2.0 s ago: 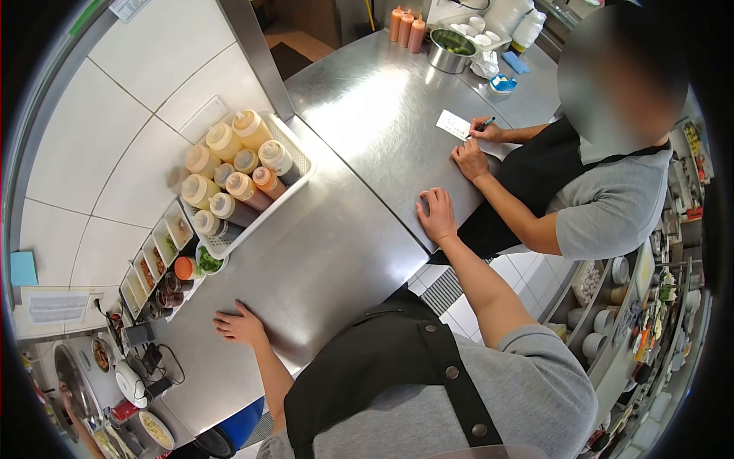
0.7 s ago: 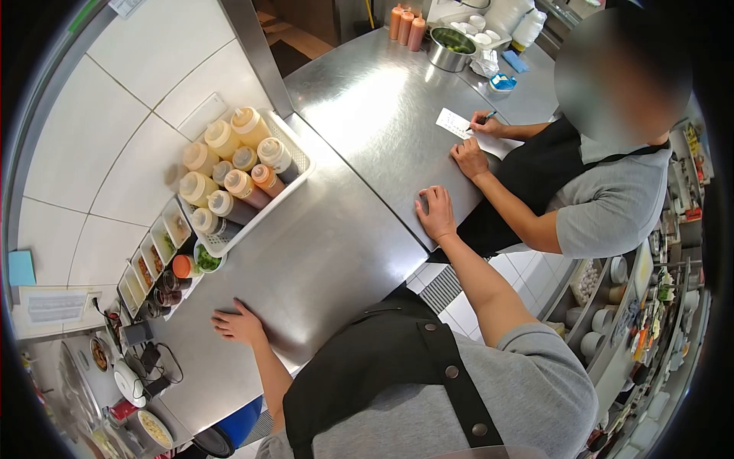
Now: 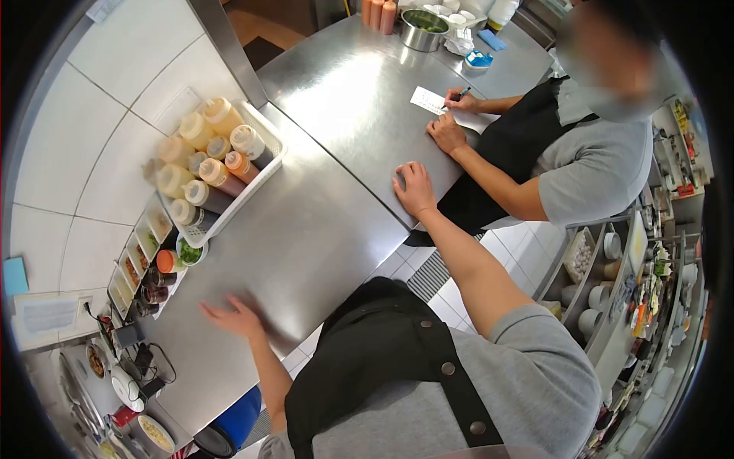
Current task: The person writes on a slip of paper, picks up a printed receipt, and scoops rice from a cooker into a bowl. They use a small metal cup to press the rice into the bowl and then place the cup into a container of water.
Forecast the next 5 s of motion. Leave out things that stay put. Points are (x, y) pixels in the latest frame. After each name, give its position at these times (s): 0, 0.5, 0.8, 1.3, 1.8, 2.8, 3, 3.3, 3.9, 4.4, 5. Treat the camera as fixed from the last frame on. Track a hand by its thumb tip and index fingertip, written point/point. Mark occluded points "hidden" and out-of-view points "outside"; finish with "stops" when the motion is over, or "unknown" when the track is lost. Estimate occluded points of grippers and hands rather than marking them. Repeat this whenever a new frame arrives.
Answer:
white printed receipt: hidden hidden hidden hidden hidden hidden hidden outside outside (545, 50) (558, 90)
left hand: (231, 294)/(205, 301) (390, 285)/(380, 256) (386, 245)/(360, 227) (392, 218)/(357, 220) (396, 210)/(363, 214) (522, 181)/(518, 185) (545, 148)/(540, 152) (549, 101)/(541, 102) (526, 86)/(521, 87) (544, 68)/(533, 67) (550, 102)/(543, 108)
right hand: (397, 182)/(402, 173) (444, 247)/(447, 236) (499, 365)/(500, 365) (502, 339)/(503, 337) (607, 202)/(626, 182) (590, 204)/(589, 203) (571, 129)/(570, 125) (561, 18)/(560, 9) unknown

